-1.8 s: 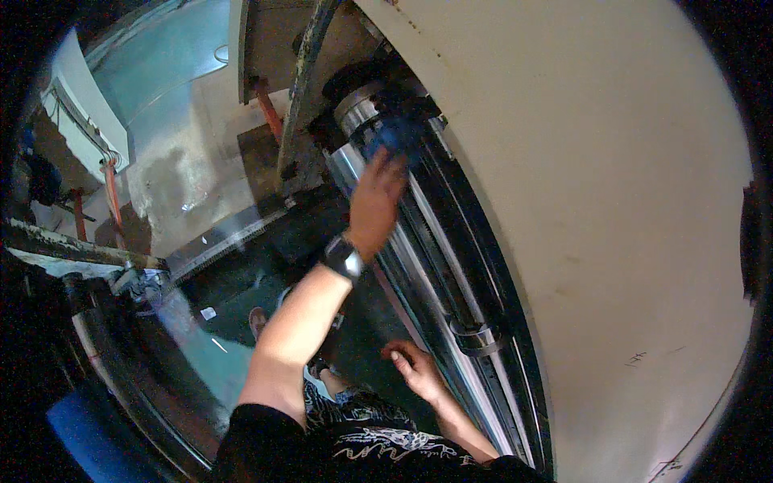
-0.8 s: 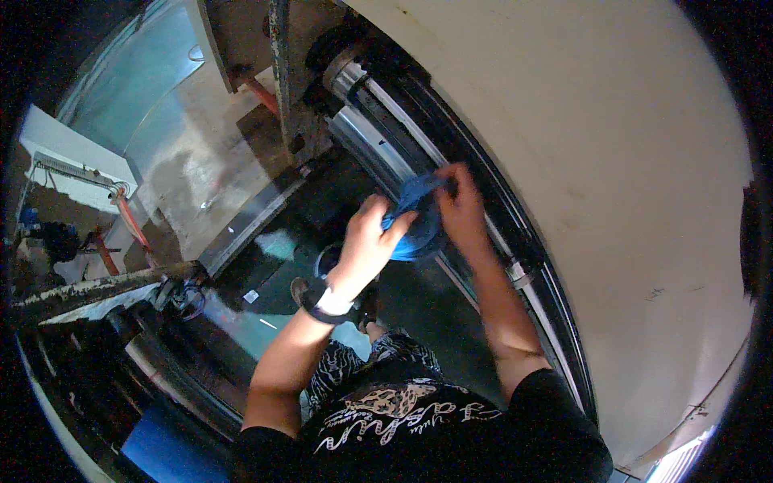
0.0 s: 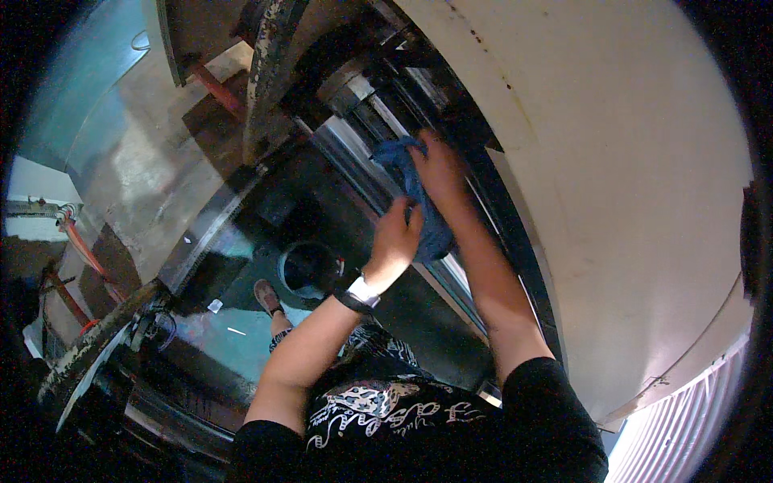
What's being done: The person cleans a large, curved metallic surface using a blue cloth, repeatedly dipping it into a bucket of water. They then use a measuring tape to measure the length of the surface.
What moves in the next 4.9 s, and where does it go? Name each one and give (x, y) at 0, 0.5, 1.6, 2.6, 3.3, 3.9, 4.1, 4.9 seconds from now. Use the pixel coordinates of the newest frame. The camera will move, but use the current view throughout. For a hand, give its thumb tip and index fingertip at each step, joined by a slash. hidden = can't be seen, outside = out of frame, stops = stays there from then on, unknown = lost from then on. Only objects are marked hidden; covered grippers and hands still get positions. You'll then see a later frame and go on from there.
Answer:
blue cloth: (417, 196) (409, 185) (405, 229) (404, 183) (414, 194) (409, 176) (397, 169) (413, 187)
left hand: (419, 209)/(413, 204) (409, 209)/(403, 202) (387, 231)/(386, 214) (417, 193)/(394, 175) (429, 211)/(415, 195) (425, 197)/(413, 181) (418, 189)/(405, 176) (440, 197)/(430, 187)
right hand: (411, 149)/(422, 135) (412, 153)/(427, 138) (427, 233)/(433, 202) (412, 143)/(421, 137) (423, 152)/(429, 147) (414, 138)/(419, 133) (407, 129)/(413, 125) (417, 137)/(418, 132)

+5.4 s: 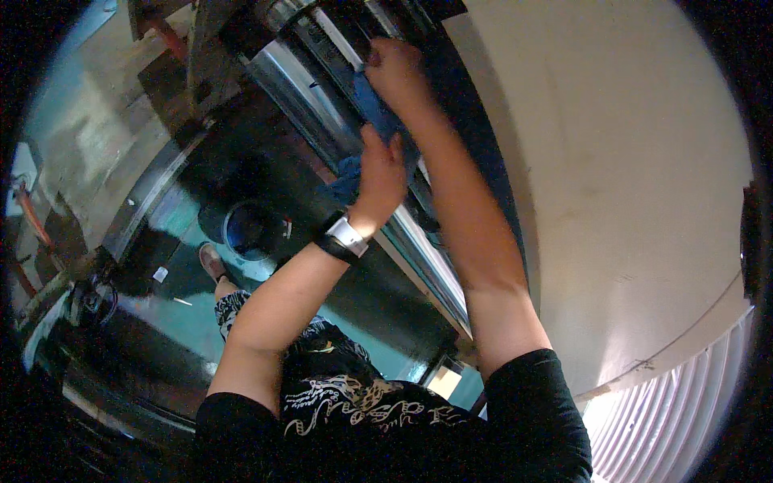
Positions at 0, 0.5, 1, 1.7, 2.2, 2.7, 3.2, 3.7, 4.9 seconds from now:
blue cloth: (372, 121) (359, 96) (372, 101) (370, 142) (339, 166) (314, 187) (336, 131) (324, 120) (358, 189)
left hand: (395, 136)/(383, 127) (383, 113)/(369, 110) (399, 122)/(383, 121) (366, 156)/(354, 142) (311, 159)/(317, 142) (322, 117)/(319, 102) (366, 62)/(349, 67) (347, 66)/(320, 62) (357, 153)/(358, 143)
right hand: (371, 58)/(371, 55) (350, 36)/(352, 34) (363, 45)/(368, 40) (399, 98)/(412, 94) (392, 194)/(404, 183) (378, 230)/(387, 221) (402, 257)/(403, 248) (407, 267)/(407, 262) (367, 222)/(380, 197)

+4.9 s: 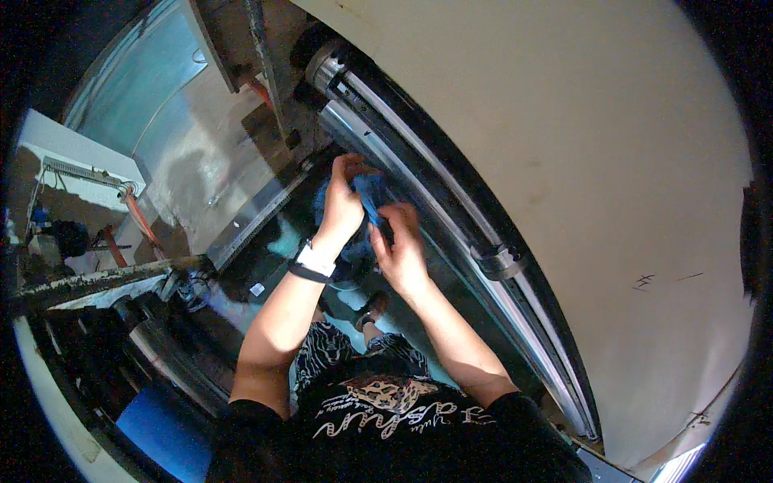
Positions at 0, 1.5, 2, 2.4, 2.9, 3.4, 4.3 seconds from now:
blue cloth: (366, 203) (365, 178) (390, 207) (346, 187) (372, 132) (387, 142) (387, 200)
left hand: (366, 176)/(366, 169) (357, 122)/(359, 119) (384, 155)/(382, 151) (399, 196)/(395, 171) (358, 151)/(353, 140) (361, 161)/(356, 147) (381, 213)/(380, 196)
right hand: (374, 228)/(382, 208) (338, 268)/(336, 258) (356, 288)/(350, 280) (391, 234)/(399, 217) (368, 136)/(375, 125) (383, 142)/(390, 127) (437, 194)/(447, 178)

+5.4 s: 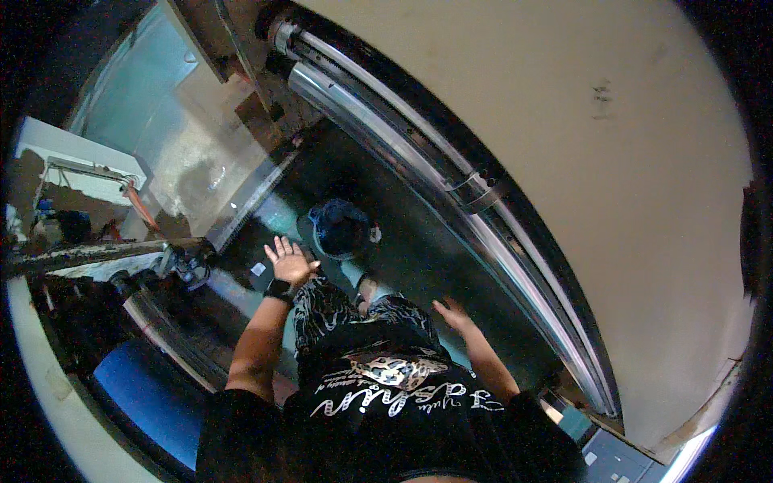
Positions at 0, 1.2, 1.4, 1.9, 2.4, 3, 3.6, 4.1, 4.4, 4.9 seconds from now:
teal tape measure: hidden hidden hidden (387, 282) (369, 284) (470, 325) (503, 253) (497, 259) (498, 258) (504, 265)
left hand: (311, 259)/(293, 243) (344, 273)/(349, 273) (332, 270)/(338, 272) (368, 255)/(372, 260) (369, 264)/(366, 253) (260, 34)/(263, 35) (329, 72)/(329, 80) (400, 182)/(407, 208) (454, 184)/(475, 206) (458, 178)/(477, 188)
right hand: (435, 302)/(444, 294) (346, 302)/(354, 297) (345, 294)/(349, 285) (371, 291)/(388, 277) (367, 282)/(369, 269) (457, 308)/(457, 312) (496, 251)/(500, 250) (496, 237)/(505, 228) (509, 232)/(519, 223) (511, 239)/(523, 230)

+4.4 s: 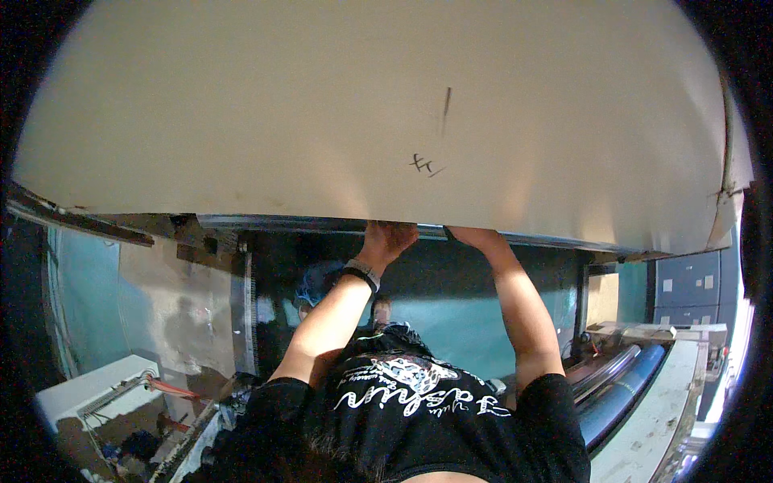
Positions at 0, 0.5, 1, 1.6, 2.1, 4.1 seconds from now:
teal tape measure: (451, 234) (459, 235) (447, 233) (440, 239) (404, 287) (636, 243)
left hand: (376, 205)/(403, 208) (374, 200)/(394, 196) (230, 199)/(246, 190) (243, 199)/(249, 190) (319, 309)/(326, 322) (638, 247)/(635, 245)
right hand: (443, 209)/(446, 194) (448, 213)/(453, 197) (434, 218)/(439, 207) (427, 226)/(434, 210) (399, 293)/(399, 293) (643, 244)/(642, 243)

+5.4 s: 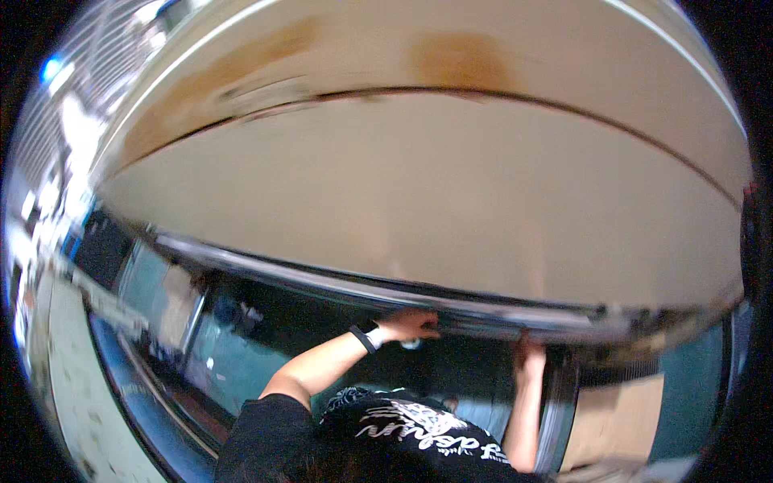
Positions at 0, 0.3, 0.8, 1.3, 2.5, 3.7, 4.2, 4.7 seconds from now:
teal tape measure: (430, 326) (346, 363) (256, 334) (194, 290) (179, 248) (182, 247) (175, 245) (175, 245)
left hand: (439, 335)/(433, 324) (353, 357)/(357, 352) (252, 323)/(256, 321) (173, 276)/(177, 277) (168, 244)/(169, 244) (169, 237)/(169, 236) stops
right hand: (520, 342)/(520, 340) (354, 355)/(354, 352) (241, 323)/(246, 314) (197, 289)/(200, 291) (180, 241)/(185, 235) (180, 242)/(189, 238) (175, 239)/(180, 239) (175, 239)/(181, 236)

